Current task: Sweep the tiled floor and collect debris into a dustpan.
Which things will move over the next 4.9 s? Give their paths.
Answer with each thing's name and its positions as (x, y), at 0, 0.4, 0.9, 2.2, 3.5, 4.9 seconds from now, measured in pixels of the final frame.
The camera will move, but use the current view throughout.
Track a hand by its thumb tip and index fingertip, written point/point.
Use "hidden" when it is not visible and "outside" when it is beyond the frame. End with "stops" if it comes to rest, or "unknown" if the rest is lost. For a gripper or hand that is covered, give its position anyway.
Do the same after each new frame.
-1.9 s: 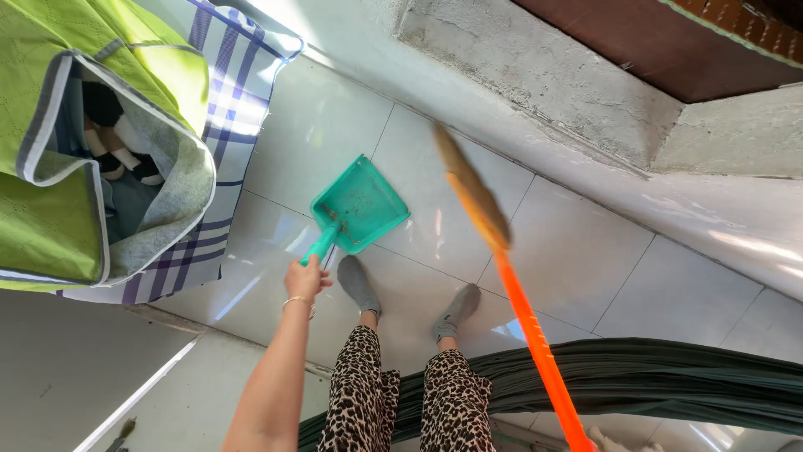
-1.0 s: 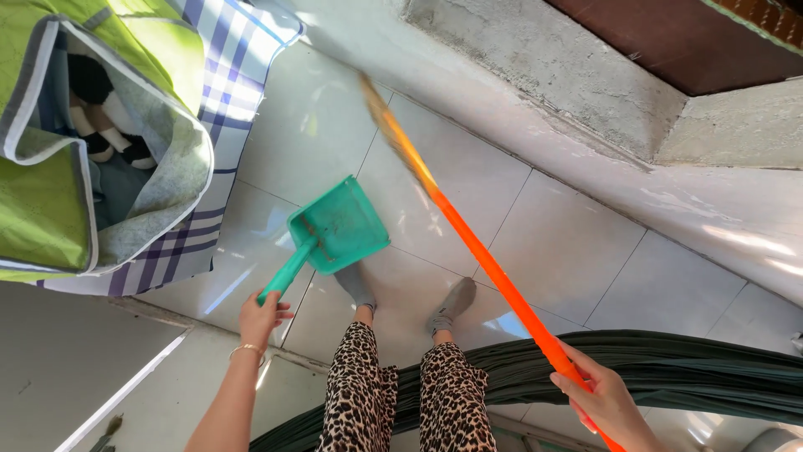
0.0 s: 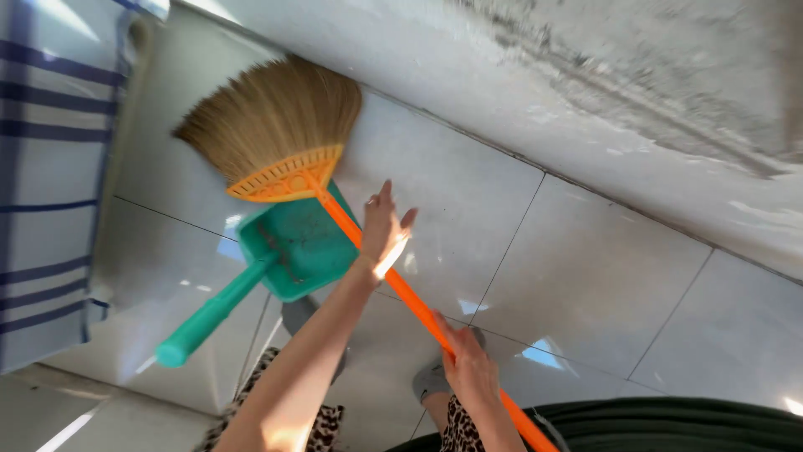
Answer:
orange-handled straw broom: (326, 200) (348, 195) (355, 199) (353, 209) (355, 205) (370, 219)
left hand: (410, 212)/(386, 180) (411, 159)/(388, 140) (418, 142)/(412, 139) (294, 280)/(286, 263) (392, 163)/(389, 156) (364, 198)/(346, 179)
right hand: (449, 349)/(441, 309) (504, 303)/(494, 274) (504, 299)/(491, 268) (499, 306)/(493, 278) (502, 307)/(494, 280) (496, 313)/(493, 283)

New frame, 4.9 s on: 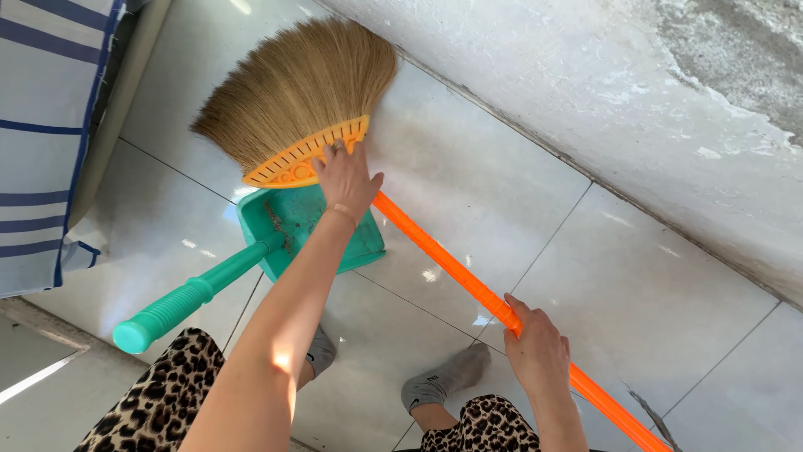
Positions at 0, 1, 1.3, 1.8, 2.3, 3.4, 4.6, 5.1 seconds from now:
orange-handled straw broom: (380, 201) (359, 186) (349, 199) (253, 192) (142, 318) outside outside outside
teal long-handled dustpan: (291, 234) (291, 234) (291, 234) (298, 275) (172, 326) (113, 225) (334, 171) (277, 118)
left hand: (377, 177)/(360, 152) (282, 265)/(279, 249) (215, 329)/(175, 279) (137, 429)/(114, 430) outside outside outside outside
right hand: (510, 333)/(512, 297) (509, 332)/(513, 298) (495, 373)/(501, 342) outside outside outside outside outside

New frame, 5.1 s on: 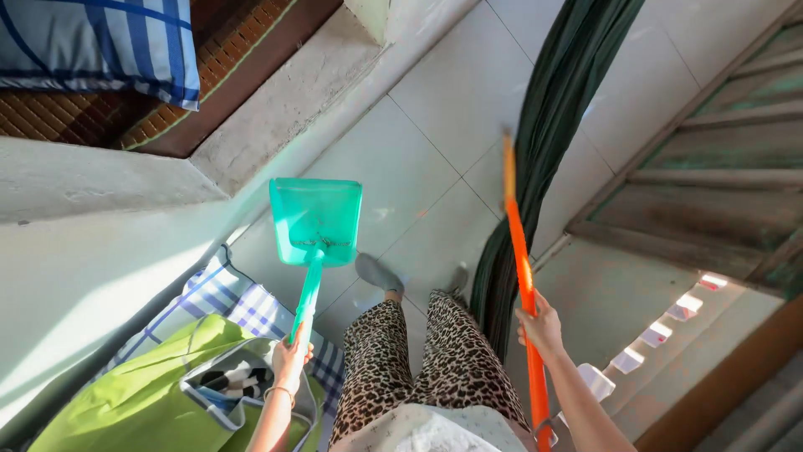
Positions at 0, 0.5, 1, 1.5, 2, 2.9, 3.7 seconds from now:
orange-handled straw broom: (513, 211) (426, 229) (484, 140) (440, 175) (506, 84) (424, 184) (403, 235)
teal long-handled dustpan: (316, 234) (313, 236) (308, 257) (316, 256) (333, 242) (325, 221) (334, 186)
left hand: (305, 325)/(311, 340) (300, 327)/(304, 341) (306, 340)/(313, 354) (312, 335)/(319, 350) (318, 319)/(321, 335) (284, 275)/(275, 293) (320, 208)/(317, 218)
right hand: (515, 310)/(528, 283) (436, 291)/(441, 277) (494, 233)/(503, 206) (492, 270)/(494, 238) (504, 166)/(502, 173) (446, 311)/(447, 294) (441, 372)/(447, 336)

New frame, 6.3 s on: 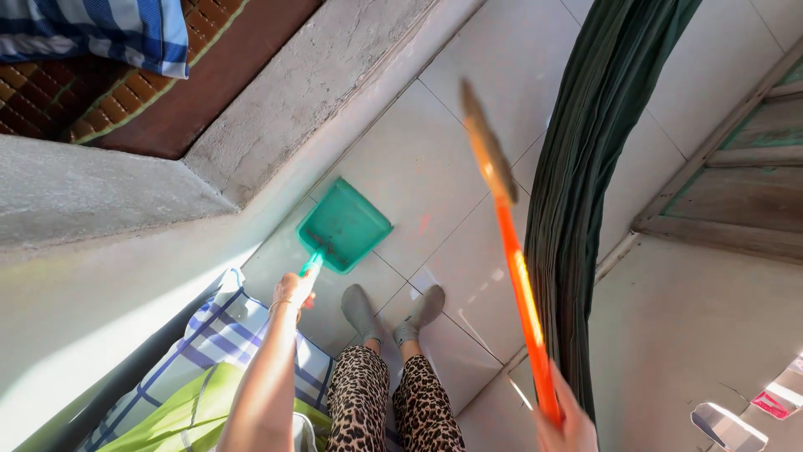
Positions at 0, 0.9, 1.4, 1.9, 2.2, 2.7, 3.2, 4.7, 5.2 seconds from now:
orange-handled straw broom: hidden (495, 226) (490, 228) (483, 227) (479, 229) (497, 215) (446, 208) (549, 305) (506, 275)
teal long-handled dustpan: (339, 232) (385, 220) (388, 226) (339, 252) (310, 270) (297, 287) (283, 269) stops
left hand: (315, 268)/(308, 294) (320, 295)/(322, 298) (318, 301)/(320, 298) (323, 342)/(329, 347) (321, 349)/(332, 354) (303, 344)/(317, 347) (259, 341)/(303, 331) (368, 409)/(369, 418) (469, 373)/(464, 366)

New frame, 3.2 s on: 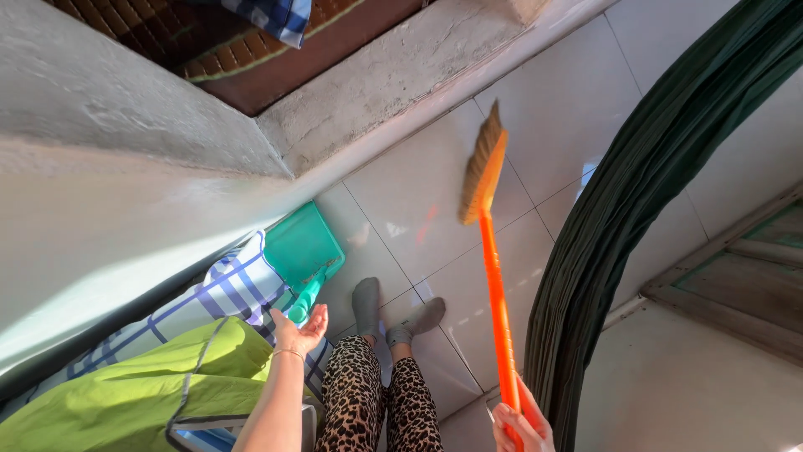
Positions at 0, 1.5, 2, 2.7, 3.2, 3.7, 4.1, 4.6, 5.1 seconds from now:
orange-handled straw broom: (487, 226) (583, 337) (553, 299) (666, 291) (720, 303) (732, 283) (698, 167) outside outside
left hand: (274, 306)/(316, 307) (412, 384)/(405, 395) (505, 378)/(497, 371) (700, 367)/(665, 375) outside unknown
right hand: (499, 406)/(509, 374) (534, 437)/(537, 425) (550, 436)/(548, 406) (650, 446)/(640, 406) (680, 404)/(689, 410) (684, 394)/(688, 394) (658, 330)/(646, 305) (770, 376)/(751, 341) outside

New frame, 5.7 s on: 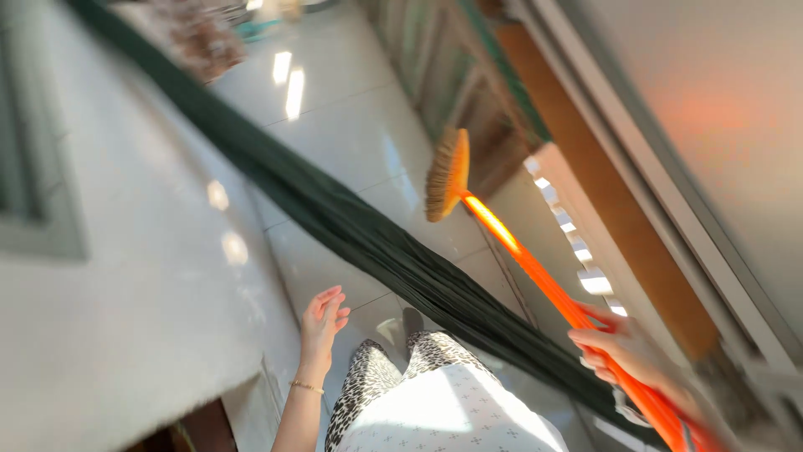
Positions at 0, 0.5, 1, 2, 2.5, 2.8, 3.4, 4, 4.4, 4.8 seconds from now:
orange-handled straw broom: (477, 207) (564, 335) outside outside outside outside outside outside outside outside
left hand: (336, 297)/(340, 289) (403, 280)/(407, 277) (472, 377)/(470, 375) outside outside outside outside outside outside outside
right hand: (574, 332)/(568, 304) outside outside outside outside outside outside outside outside outside

